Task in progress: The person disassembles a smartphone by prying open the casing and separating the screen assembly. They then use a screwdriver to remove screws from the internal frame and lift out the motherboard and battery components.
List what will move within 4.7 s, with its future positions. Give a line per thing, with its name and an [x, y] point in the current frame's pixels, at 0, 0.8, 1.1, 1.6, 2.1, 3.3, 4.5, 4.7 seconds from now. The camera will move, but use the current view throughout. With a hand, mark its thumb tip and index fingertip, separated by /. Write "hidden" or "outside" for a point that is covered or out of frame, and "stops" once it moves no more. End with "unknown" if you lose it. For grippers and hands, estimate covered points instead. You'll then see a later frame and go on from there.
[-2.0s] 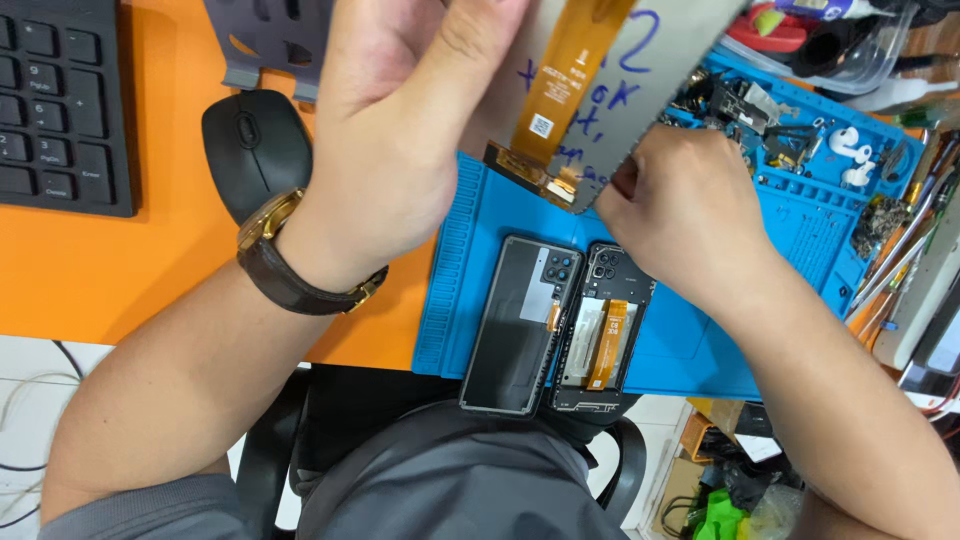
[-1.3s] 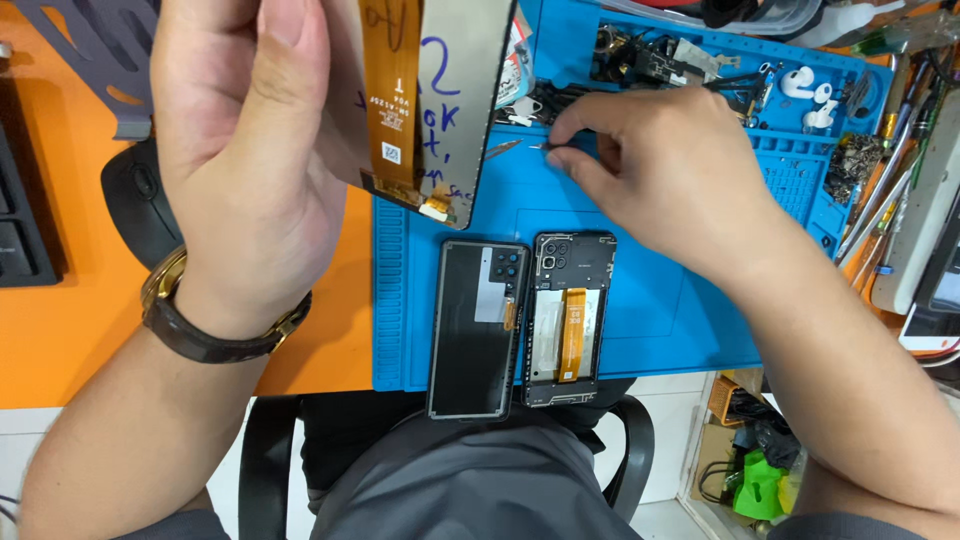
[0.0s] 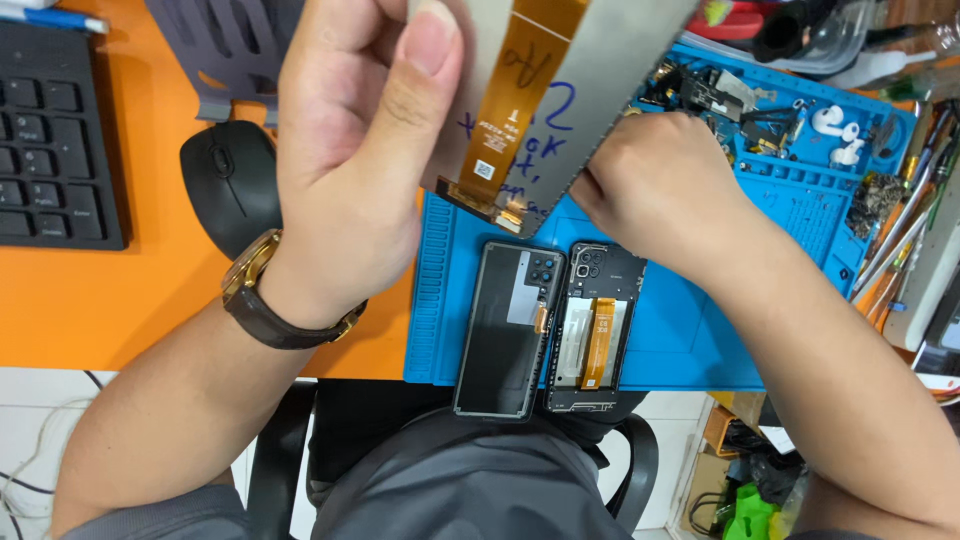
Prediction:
phone screen assembly with orange flex cable: [540, 75] [467, 52] [545, 59] [637, 134] [648, 109] [625, 174] stops
black phone back cover: [509, 332] [509, 332] [509, 332] [509, 332] [509, 332] [510, 278] [347, 210] [347, 210]
left hand: [425, 39]/[449, 51] [322, 8]/outside [411, 30]/[414, 60] [608, 181]/[592, 168] [617, 154]/[562, 99] [507, 383]/[529, 341] [587, 438]/[620, 371] [592, 444]/[607, 344]
right hand: [570, 167]/[616, 181] [599, 115]/[627, 102] [714, 114]/[684, 97] [771, 283]/[757, 259] [736, 315]/[730, 299] [803, 361]/[783, 316] [948, 310]/[953, 277] [903, 262]/[909, 264]

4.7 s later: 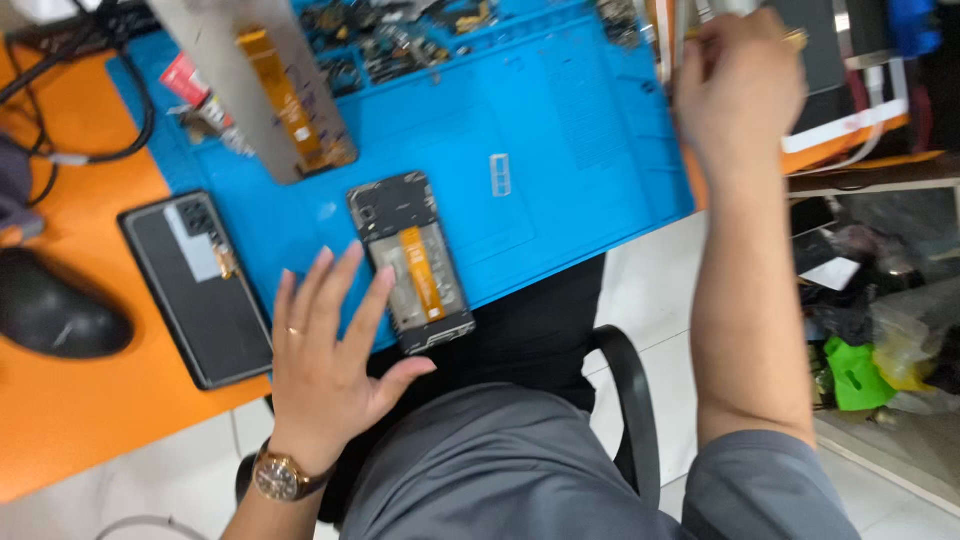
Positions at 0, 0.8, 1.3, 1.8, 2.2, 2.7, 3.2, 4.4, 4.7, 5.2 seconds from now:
yellow precision screwdriver: hidden [644, 158] [412, 216] [411, 223] [379, 240] [387, 169] [384, 180] [467, 183] [460, 179] [457, 170]
left hand: [435, 361]/[391, 265] [446, 367]/[380, 242] [419, 358]/[390, 285] [417, 353]/[389, 290] [416, 352]/[389, 291] [423, 371]/[381, 299] [376, 309]/[324, 259] [351, 279]/[343, 271] [367, 239]/[356, 238] [361, 220]/[348, 231]
right hand: [697, 42]/[704, 40] [644, 179]/[634, 170] [387, 218]/[396, 216] [386, 221]/[395, 223] [351, 239]/[359, 236] [377, 227]/[389, 207] [376, 247]/[380, 220] [437, 219]/[450, 208] [431, 214]/[446, 210] [437, 225]/[455, 210]

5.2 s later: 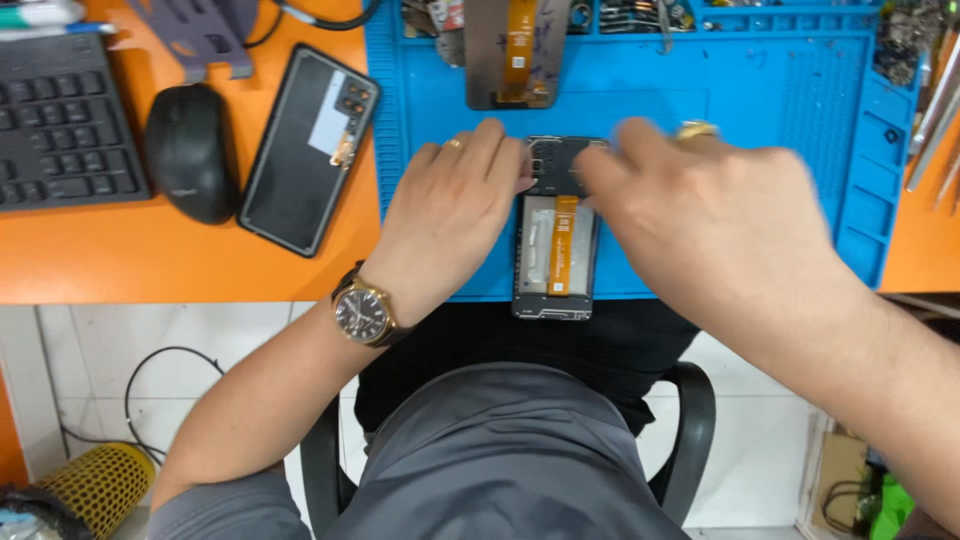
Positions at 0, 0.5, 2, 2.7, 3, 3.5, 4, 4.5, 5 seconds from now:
yellow precision screwdriver: [653, 150] [652, 174] [657, 196] [669, 184] [661, 185] [665, 185] [676, 178] [685, 188] [667, 184]
left hand: [527, 167]/[511, 174] [596, 70]/[578, 73] [588, 147]/[568, 175] [628, 90]/[597, 106] [565, 52]/[569, 78] [624, 76]/[599, 104] [627, 67]/[613, 72] [583, 62]/[594, 69] [585, 191]/[575, 160]
right hand: [601, 200]/[632, 191] [601, 215]/[625, 205] [627, 193]/[638, 194] [632, 202]/[656, 224] [622, 202]/[653, 206] [640, 207]/[639, 177] [648, 208]/[613, 188] [672, 207]/[619, 189] [640, 195]/[634, 197]

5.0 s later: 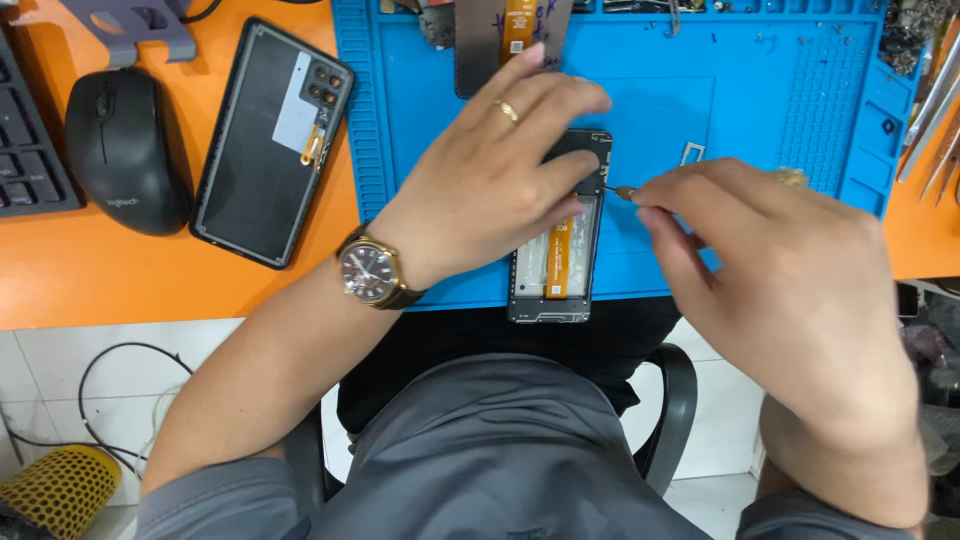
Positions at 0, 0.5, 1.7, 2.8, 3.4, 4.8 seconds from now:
open phone body with orange ribbon cable: [559, 229] [559, 229] [559, 229] [508, 213] [496, 225] [514, 219]
yellow precision screwdriver: [682, 195] [695, 176] [732, 243] [768, 242] [666, 213] hidden
left hand: [587, 193]/[579, 162] [596, 167]/[593, 175] [580, 42]/[606, 23] [480, 327]/[509, 300] [496, 269]/[506, 241] [522, 245]/[512, 220]
right hand: [652, 206]/[646, 207] [673, 168]/[666, 176] [730, 224]/[732, 225] [751, 232]/[759, 226] [662, 204]/[660, 200] unknown

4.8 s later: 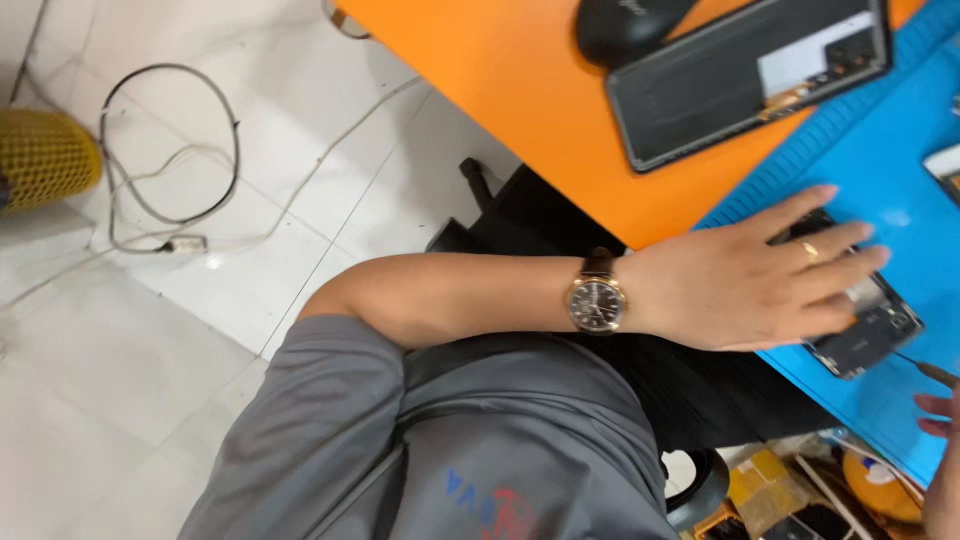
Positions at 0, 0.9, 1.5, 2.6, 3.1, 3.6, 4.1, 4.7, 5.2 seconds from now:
left hand: [815, 326]/[840, 303] [835, 346]/[871, 308] [906, 374]/[925, 348] [909, 407]/[877, 384] [868, 410]/[859, 390] [871, 407]/[868, 390] [877, 409]/[877, 387] [871, 409]/[876, 388] [908, 413]/[871, 387]

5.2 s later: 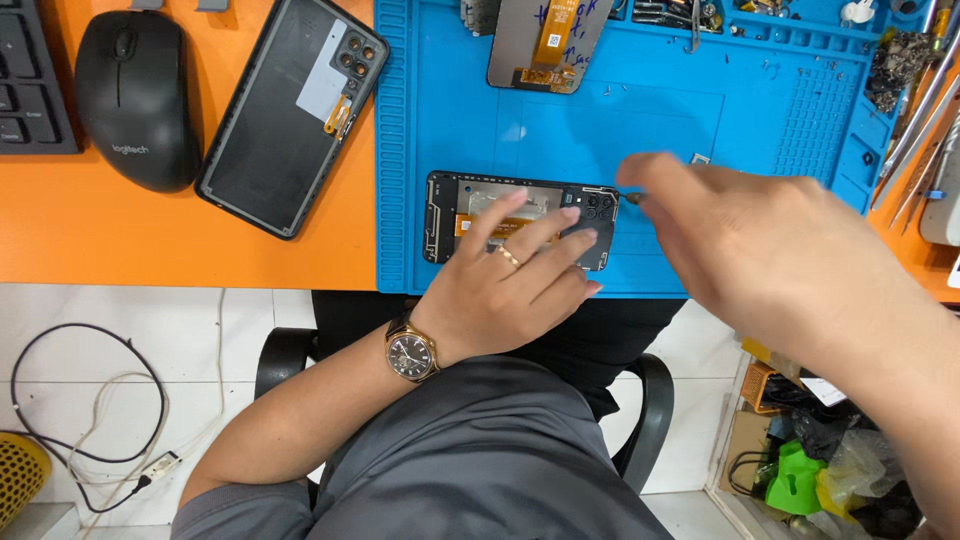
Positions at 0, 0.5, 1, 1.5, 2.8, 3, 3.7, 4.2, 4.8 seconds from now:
yellow precision screwdriver: [675, 192] [689, 184] [725, 206] [710, 193] [716, 222] [731, 237] [671, 273] [674, 270] [673, 295]
left hand: [601, 281]/[573, 275] [580, 261]/[563, 266] [581, 240]/[577, 246] [566, 233]/[572, 239] [598, 181]/[588, 192] [612, 177]/[612, 182] [641, 170]/[616, 177] [621, 62]/[615, 58] [559, 254]/[584, 239]
right hand: [667, 223]/[638, 168] [658, 222]/[652, 182] [689, 231]/[683, 220] [660, 207]/[652, 194] [672, 214]/[685, 213] [685, 225]/[693, 221] [651, 252]/[654, 249] [655, 259]/[655, 253] [653, 283]/[655, 291]

